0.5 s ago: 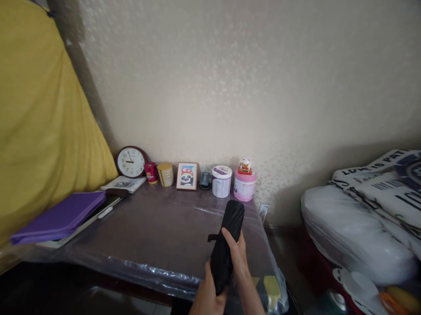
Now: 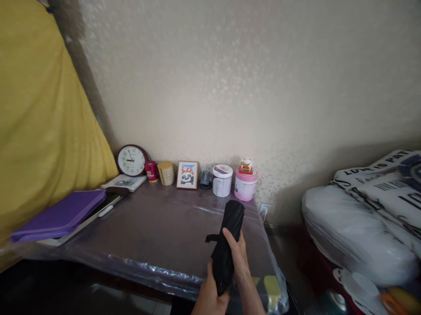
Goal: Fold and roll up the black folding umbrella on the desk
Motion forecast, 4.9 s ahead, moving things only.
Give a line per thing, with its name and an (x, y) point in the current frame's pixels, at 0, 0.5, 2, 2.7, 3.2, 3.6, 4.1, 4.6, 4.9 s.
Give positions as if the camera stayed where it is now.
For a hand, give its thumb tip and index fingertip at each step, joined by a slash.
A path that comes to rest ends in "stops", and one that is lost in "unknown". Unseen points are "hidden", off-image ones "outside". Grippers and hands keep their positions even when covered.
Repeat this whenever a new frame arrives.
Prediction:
black folding umbrella: (226, 245) (226, 245) (216, 243) (217, 246) (216, 247) (215, 246) (211, 245) (213, 243) (214, 243)
left hand: (230, 288)/(220, 258) (230, 288)/(223, 263) (213, 278)/(210, 254) (208, 283)/(208, 254) (205, 286)/(204, 254) (204, 285)/(196, 250) (200, 287)/(202, 254) (200, 284)/(201, 253) (200, 282)/(198, 252)
right hand: (226, 229)/(230, 223) (227, 230)/(228, 224) (225, 237)/(223, 243) (220, 238)/(219, 244) (218, 234)/(217, 239) (234, 234)/(232, 237) (213, 237)/(206, 230) (220, 237)/(217, 232) (243, 244)/(240, 239)

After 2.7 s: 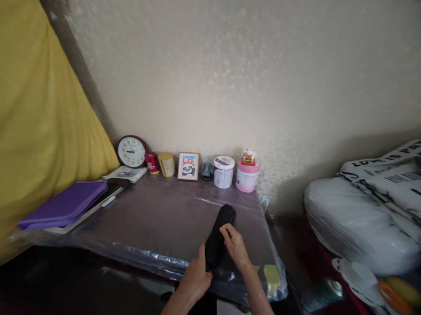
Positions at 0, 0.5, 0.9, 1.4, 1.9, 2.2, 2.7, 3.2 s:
black folding umbrella: (218, 237) (217, 238) (216, 237) (213, 236) (214, 234) (215, 233) (207, 231) (206, 229)
left hand: (210, 271)/(210, 244) (206, 273)/(205, 244) (205, 273)/(197, 240) (201, 274)/(204, 244) (202, 272)/(203, 244) (201, 270)/(199, 242) (185, 253)/(177, 232) (187, 252)/(184, 231)
right hand: (222, 229)/(221, 235) (219, 226)/(218, 230) (235, 225)/(233, 228) (214, 229)/(208, 222) (222, 229)/(218, 223) (245, 235)/(242, 230) (245, 237)/(243, 233) (245, 239)/(242, 235)

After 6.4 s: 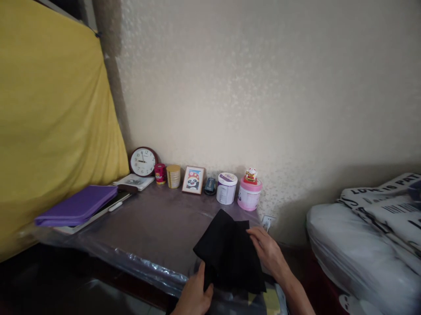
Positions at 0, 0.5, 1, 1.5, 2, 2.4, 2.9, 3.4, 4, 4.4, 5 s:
black folding umbrella: (230, 252) (226, 258) (227, 259) (228, 258) (230, 255) (230, 260) (228, 261) (230, 254) (228, 251) stops
left hand: (210, 284)/(206, 257) (208, 292)/(205, 259) (208, 294)/(206, 266) (205, 298)/(217, 259) (205, 293)/(212, 259) (206, 296)/(209, 260) (207, 295)/(207, 261) (213, 288)/(207, 260) (213, 286)/(206, 258) stops
right hand: (254, 237)/(247, 233) (221, 227)/(211, 225) (216, 223)/(213, 223) (216, 228)/(214, 229) (214, 249)/(211, 249) (224, 223)/(222, 226) (224, 228)/(222, 227) (253, 251)/(256, 247) (241, 255)/(240, 245) (216, 237)/(214, 230) (211, 241)/(214, 231)

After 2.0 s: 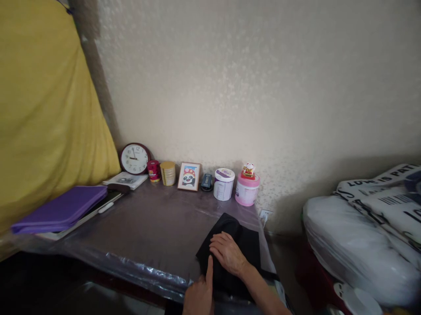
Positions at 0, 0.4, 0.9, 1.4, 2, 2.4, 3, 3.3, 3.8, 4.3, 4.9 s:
black folding umbrella: (228, 254) (228, 259) (226, 260) (228, 253) (226, 250) (225, 247) (226, 247) (226, 247) (226, 246) (225, 246) (224, 250)
left hand: (204, 295)/(210, 259) (204, 298)/(207, 260) (205, 296)/(205, 260) (211, 289)/(204, 260) (211, 287)/(204, 258) (210, 282)/(205, 256) (212, 285)/(205, 259) (213, 288)/(213, 259) (214, 282)/(213, 269) (212, 281)/(209, 255) (211, 280)/(205, 253)
right hand: (212, 249)/(209, 249) (222, 221)/(220, 223) (221, 226)/(220, 225) (252, 249)/(254, 244) (240, 254)/(238, 244) (213, 237)/(212, 229) (208, 240)/(212, 229) (208, 243)/(208, 234) (203, 248)/(199, 251) (212, 250)/(206, 248) (217, 219)/(214, 220)

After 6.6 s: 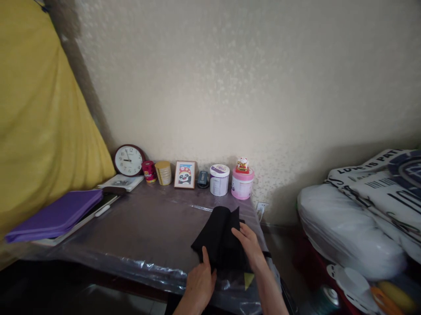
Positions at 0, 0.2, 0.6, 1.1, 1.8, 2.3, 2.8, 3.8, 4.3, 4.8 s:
left hand: (211, 268)/(203, 248) (211, 268)/(204, 248) (211, 268)/(203, 249) (211, 277)/(212, 247) (210, 269)/(208, 244) stops
right hand: (234, 228)/(231, 223) (217, 222)/(218, 215) (207, 226)/(209, 218) (205, 227)/(208, 219) (211, 228)/(207, 226) (216, 227)/(210, 224) (207, 220)/(206, 218) (251, 241)/(248, 239) (243, 234)/(241, 234) (224, 218)/(223, 215)

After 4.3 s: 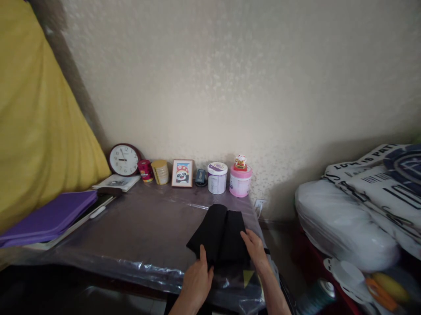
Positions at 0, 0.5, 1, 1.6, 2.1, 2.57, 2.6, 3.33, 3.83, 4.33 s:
black folding umbrella: (218, 235) (214, 237) (216, 238) (217, 238) (215, 236) (214, 238) (214, 238) (232, 238) (229, 238) (227, 238)
left hand: (209, 266)/(202, 246) (208, 265)/(201, 246) (209, 265)/(201, 247) (208, 271)/(207, 242) (207, 270)/(206, 243) (206, 271)/(202, 244) (206, 271)/(202, 244) (211, 273)/(207, 238) (211, 266)/(210, 249) (213, 265)/(212, 253)
right hand: (241, 232)/(240, 232) (223, 217)/(221, 214) (206, 219)/(208, 214) (206, 220)/(208, 215) (214, 232)/(210, 225) (217, 212)/(215, 207) (215, 215)/(212, 210) unknown

